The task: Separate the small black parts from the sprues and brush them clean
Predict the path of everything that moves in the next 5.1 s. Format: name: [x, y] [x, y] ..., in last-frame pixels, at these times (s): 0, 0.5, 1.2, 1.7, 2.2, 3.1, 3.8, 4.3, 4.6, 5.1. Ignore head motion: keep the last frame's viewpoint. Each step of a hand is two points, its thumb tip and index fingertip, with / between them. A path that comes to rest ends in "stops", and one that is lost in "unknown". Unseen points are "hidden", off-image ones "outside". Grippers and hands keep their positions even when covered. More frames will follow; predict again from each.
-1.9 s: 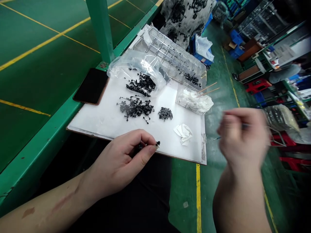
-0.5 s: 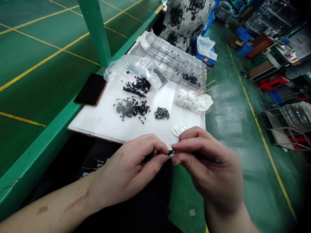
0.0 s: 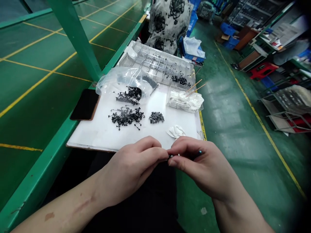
thin blue-handled brush: [197, 153] [204, 166] [221, 190] [241, 218] outside [208, 159] [200, 162] [203, 163] hidden hidden
small black plastic stem part: [170, 156] [167, 151] [203, 71] hidden hidden hidden hidden hidden hidden hidden
small black plastic stem part: hidden hidden [134, 149] [201, 206] [204, 214] [145, 156] [148, 153] [146, 154] [146, 154] [140, 152]
left hand: [159, 155]/[169, 162] [158, 141]/[155, 141] [138, 150]/[135, 150] [216, 212]/[188, 200] [212, 213]/[197, 212] [141, 159]/[143, 166] [146, 157]/[146, 162] [144, 159]/[144, 163] [142, 158]/[143, 163] [137, 153]/[138, 161]
right hand: [166, 161]/[168, 159] [172, 155]/[174, 161] [204, 69]/[201, 80] [199, 212]/[193, 207] [208, 216]/[213, 223] [271, 147]/[242, 163] [261, 155]/[229, 164] [266, 155]/[231, 166] unknown

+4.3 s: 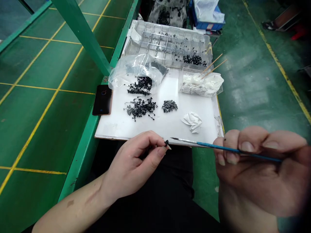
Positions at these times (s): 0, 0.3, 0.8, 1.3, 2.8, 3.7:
thin blue-handled brush: [226, 149] hidden hidden hidden [231, 149] [210, 158]
small black plastic stem part: [166, 142] [166, 143] [159, 140] [159, 137] [183, 143] [177, 139]
left hand: [165, 147]/[166, 151] [164, 146]/[165, 150] [157, 142]/[158, 149] [159, 138]/[159, 144] [176, 149]/[183, 157] [179, 131]/[182, 128]

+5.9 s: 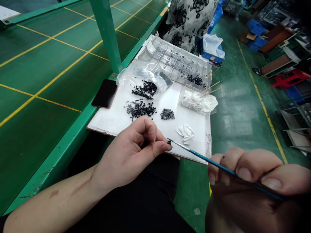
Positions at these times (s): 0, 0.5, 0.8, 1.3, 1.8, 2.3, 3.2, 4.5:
thin blue-handled brush: hidden [244, 127] [239, 131] [228, 141] [212, 155] [205, 154] [198, 151] hidden
small black plastic stem part: [169, 142] [157, 139] [151, 133] [156, 135] [169, 147] [169, 148] [166, 142] hidden
left hand: [169, 141]/[151, 145] [154, 137]/[140, 142] [151, 131]/[139, 136] [154, 133]/[141, 139] [165, 145]/[150, 151] [164, 146]/[150, 152] [158, 148]/[157, 155] [157, 130]/[153, 123]

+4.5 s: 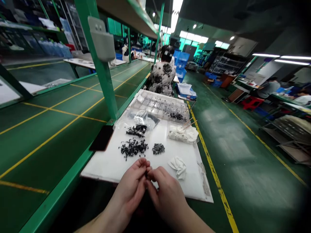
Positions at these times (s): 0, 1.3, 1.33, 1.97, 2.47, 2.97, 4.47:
thin blue-handled brush: hidden [190, 196] [190, 195] [197, 188] [202, 183] hidden hidden
small black plastic stem part: [147, 173] [163, 190] [162, 190] [154, 182] [153, 189] [151, 181] [152, 180]
left hand: [148, 168]/[145, 162] [166, 190]/[165, 190] [165, 190]/[165, 191] [154, 179]/[155, 186] [156, 190]/[150, 190] [155, 187]/[149, 183] [150, 181]/[153, 183]
right hand: [150, 182]/[146, 180] [165, 198]/[162, 194] [164, 199]/[161, 195] unknown

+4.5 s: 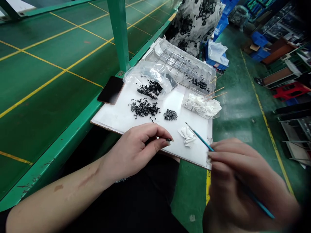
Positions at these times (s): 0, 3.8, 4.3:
small black plastic stem part: [169, 140] [155, 136] [148, 135]
left hand: [167, 140]/[170, 144] [154, 137]/[152, 139] [148, 134]/[145, 139]

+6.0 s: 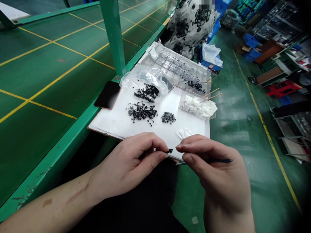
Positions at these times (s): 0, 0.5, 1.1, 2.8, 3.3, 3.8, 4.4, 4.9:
thin blue-handled brush: [209, 161] [216, 165] [200, 158] [222, 115] [206, 104] [248, 117] [228, 166] [224, 163]
small black plastic stem part: [170, 151] [172, 154] [170, 153] [153, 143] hidden hidden [174, 146] [171, 146]
left hand: [165, 153]/[165, 158] [164, 155]/[167, 162] [160, 156]/[168, 160] [155, 139]/[150, 150] unknown
right hand: [181, 157]/[183, 153] [172, 160]/[175, 153] [165, 158]/[165, 153] [266, 121]/[238, 126] [213, 98]/[209, 104] outside/[271, 128] outside/[273, 186] outside/[266, 185]

